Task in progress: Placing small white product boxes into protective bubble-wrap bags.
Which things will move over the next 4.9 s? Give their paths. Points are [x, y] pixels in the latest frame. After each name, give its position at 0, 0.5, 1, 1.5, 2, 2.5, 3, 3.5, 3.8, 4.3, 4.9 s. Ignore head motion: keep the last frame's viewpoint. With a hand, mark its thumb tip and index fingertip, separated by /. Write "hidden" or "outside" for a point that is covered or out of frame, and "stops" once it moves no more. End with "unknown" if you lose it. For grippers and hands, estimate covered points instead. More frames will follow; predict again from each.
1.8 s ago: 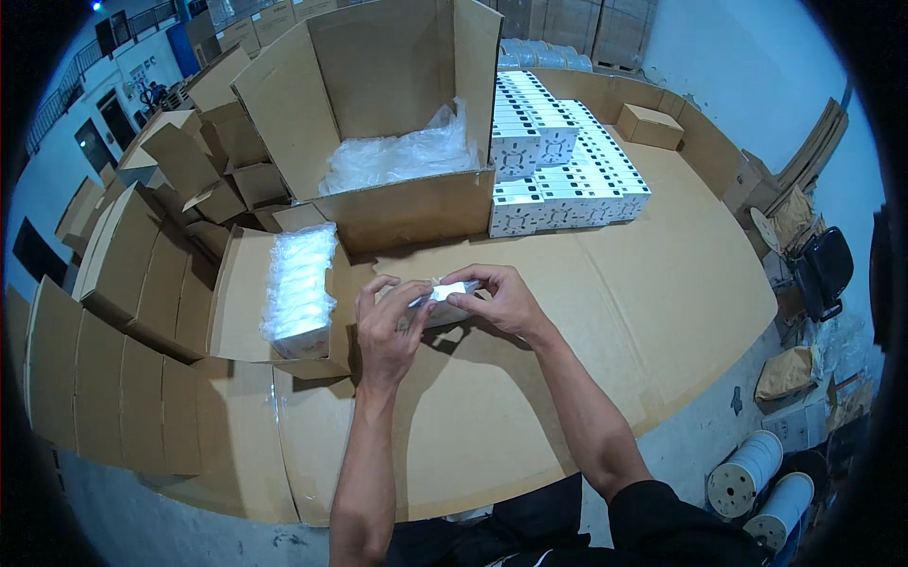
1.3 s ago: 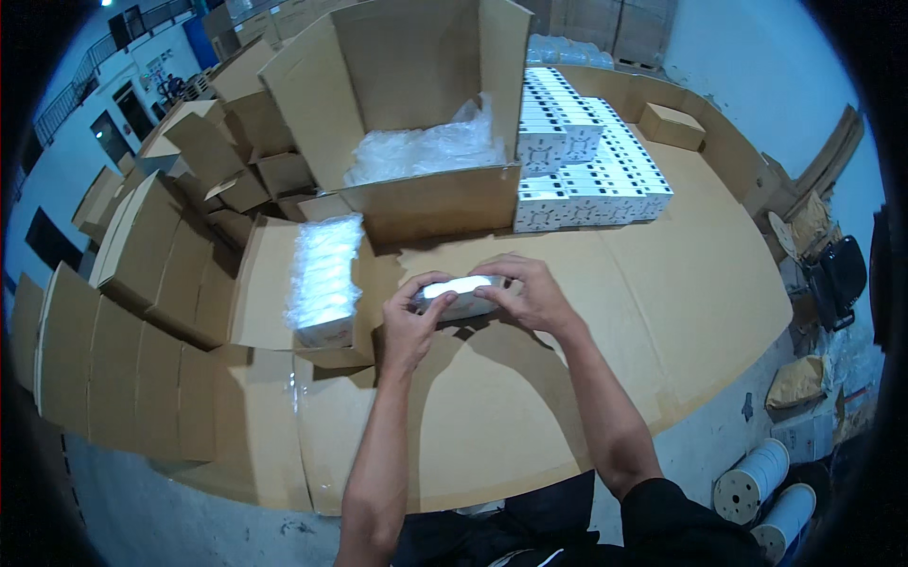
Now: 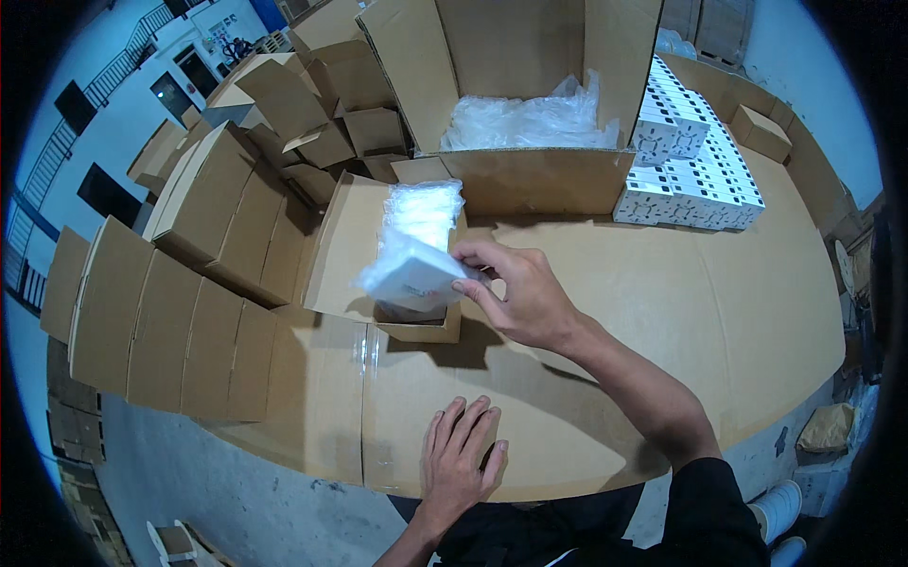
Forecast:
white box in bubble-wrap bag: [416, 276] [388, 296] [392, 310] [407, 313] [426, 315] stops
white box with red logo: [690, 137] [690, 137] [690, 137] [690, 137] [690, 137] [690, 137] [689, 163] [658, 215] [576, 270] [551, 238] [558, 251]
right hand: [461, 282]/[457, 258] [432, 305]/[409, 287] [424, 324]/[408, 306] [436, 339]/[421, 310] [627, 239]/[626, 215] [686, 152]/[690, 116] [696, 163]/[696, 140] [669, 230]/[677, 205] [592, 282]/[594, 257] [579, 266]/[577, 249] [588, 270]/[595, 250]

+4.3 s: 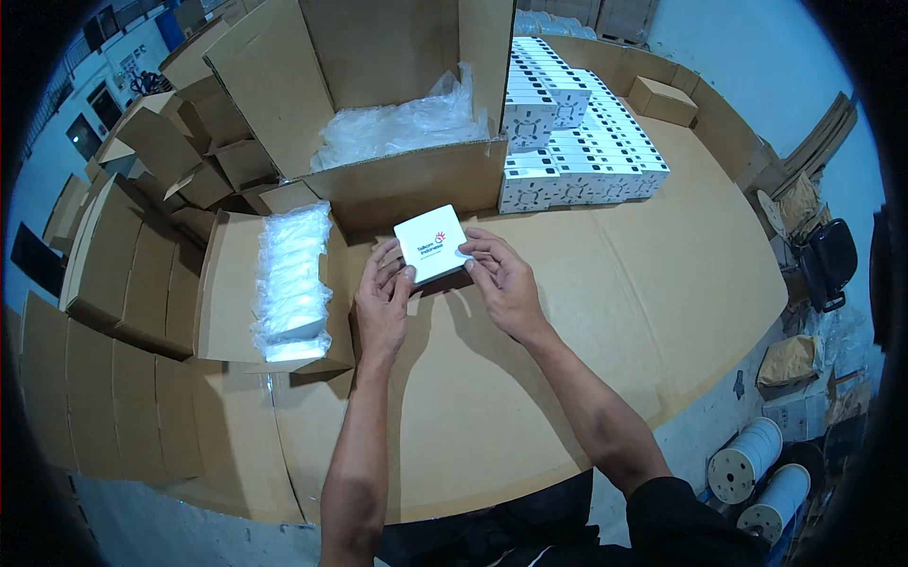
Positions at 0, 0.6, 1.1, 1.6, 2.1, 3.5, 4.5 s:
clear bubble-wrap bag: hidden hidden hidden hidden [366, 118] [448, 313] [472, 318]
left hand: [411, 269]/[397, 244] [417, 280]/[409, 255] [399, 262]/[392, 239] [358, 97]/[357, 92] [367, 111]/[358, 111] [434, 300]/[427, 296] [421, 375]/[431, 351]
right hand: [467, 267]/[462, 250] [479, 269]/[484, 247] [502, 274]/[493, 239] [500, 279]/[493, 250] [500, 279]/[493, 253] [455, 329]/[457, 302] [512, 270]/[508, 274]

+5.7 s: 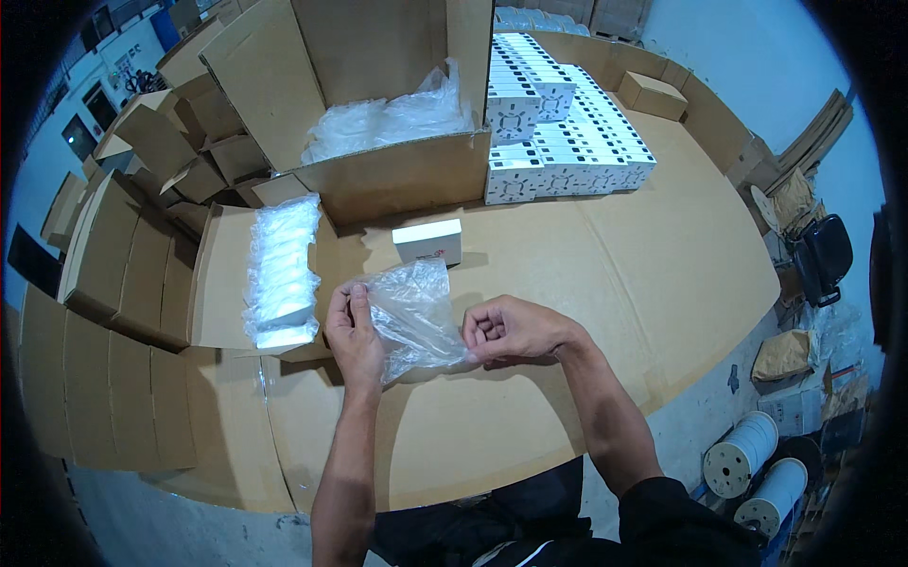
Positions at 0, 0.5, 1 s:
right hand: [470, 360]/[468, 351] [475, 274]/[473, 273] [467, 361]/[480, 354]

